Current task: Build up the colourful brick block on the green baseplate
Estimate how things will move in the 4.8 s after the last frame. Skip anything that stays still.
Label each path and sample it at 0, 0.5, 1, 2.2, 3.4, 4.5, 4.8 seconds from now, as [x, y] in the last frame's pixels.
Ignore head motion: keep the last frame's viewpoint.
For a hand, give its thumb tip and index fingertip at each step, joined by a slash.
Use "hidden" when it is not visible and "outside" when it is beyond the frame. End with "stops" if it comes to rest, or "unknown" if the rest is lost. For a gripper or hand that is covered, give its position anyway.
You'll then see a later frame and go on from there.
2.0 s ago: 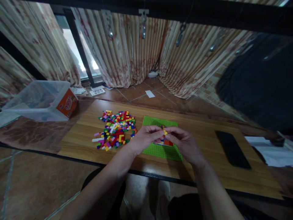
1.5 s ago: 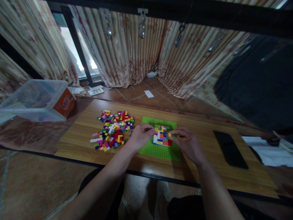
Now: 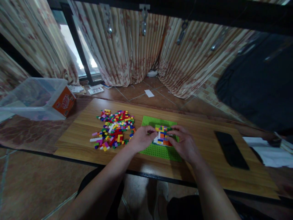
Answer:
left hand: [157, 134]/[158, 136] [157, 134]/[159, 136] [156, 134]/[158, 136] [156, 135]/[158, 137] [118, 143]/[124, 140] [124, 131]/[122, 130] [126, 132]/[124, 131]
right hand: [168, 137]/[167, 135] [167, 136]/[167, 138] [166, 136]/[168, 139] [166, 130]/[171, 125] [169, 128]/[170, 125] [166, 130]/[166, 129] [166, 130]/[166, 129]

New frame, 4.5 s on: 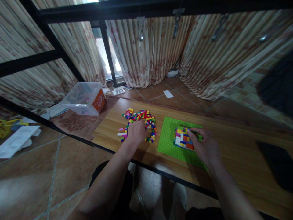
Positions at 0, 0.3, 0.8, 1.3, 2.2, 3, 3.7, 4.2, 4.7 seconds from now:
small green brick: hidden hidden [173, 131] [188, 134] [189, 141] [186, 141] [188, 137] [189, 135] [183, 135]
left hand: [146, 129]/[144, 128] [148, 129]/[146, 128] [173, 130]/[172, 131] [191, 134]/[188, 134] [178, 134]/[179, 135] [176, 138]/[180, 140] [175, 138]/[180, 139] [178, 139]/[182, 138] [184, 138]/[184, 135]
right hand: [190, 131]/[189, 131] [190, 132]/[190, 131] [195, 132]/[190, 130] [191, 136]/[187, 134] [191, 141]/[186, 141] [189, 140]/[186, 140] [187, 135]/[191, 135] [190, 135]/[190, 136] [185, 138]/[182, 136]

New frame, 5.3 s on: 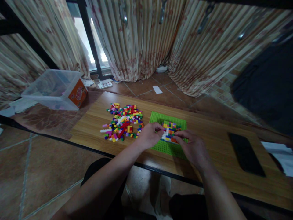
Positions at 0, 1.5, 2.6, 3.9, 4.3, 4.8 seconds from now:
small green brick: hidden hidden [121, 139] [182, 131] [173, 136] [172, 136]
left hand: [162, 132]/[165, 133] [158, 131]/[162, 133] [117, 141]/[124, 141] [160, 131]/[163, 131] stops
right hand: [175, 136]/[173, 137] [172, 130]/[176, 132] [177, 129]/[176, 131] [184, 132]/[178, 132] [175, 136]/[173, 138] [174, 135]/[173, 138]

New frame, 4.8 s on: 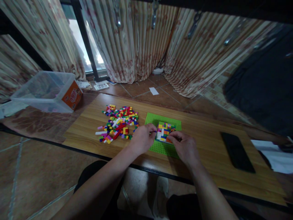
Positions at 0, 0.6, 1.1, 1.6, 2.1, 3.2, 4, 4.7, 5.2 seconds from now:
left hand: [154, 134]/[158, 133] [158, 130]/[163, 130] [158, 130]/[161, 126] [159, 128]/[159, 124] [161, 129]/[160, 126] [135, 125]/[138, 125] [158, 130]/[162, 130] stops
right hand: [169, 136]/[168, 138] [170, 135]/[168, 137] [171, 134]/[169, 137] [181, 129]/[179, 132] [177, 130]/[177, 128] [175, 130]/[176, 130] stops

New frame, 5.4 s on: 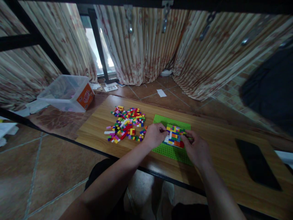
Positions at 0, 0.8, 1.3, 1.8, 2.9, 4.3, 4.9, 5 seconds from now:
left hand: [167, 133]/[167, 134] [168, 129]/[166, 134] [168, 129]/[168, 132] [141, 139]/[144, 140] [164, 133]/[165, 136] [166, 133]/[167, 136] [169, 130]/[167, 134] [169, 131]/[167, 134]

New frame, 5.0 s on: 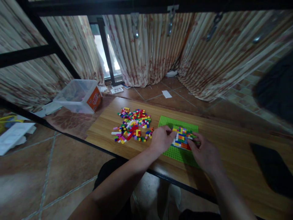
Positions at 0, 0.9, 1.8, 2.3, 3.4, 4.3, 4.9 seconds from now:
small pink brick: hidden hidden hidden hidden [157, 127] [172, 131] [173, 133]
left hand: [175, 132]/[173, 135] [171, 129]/[171, 131] [144, 117]/[144, 117] [150, 118]/[151, 118] [156, 128]/[160, 128] [171, 134]/[174, 134] [172, 137]/[173, 132]

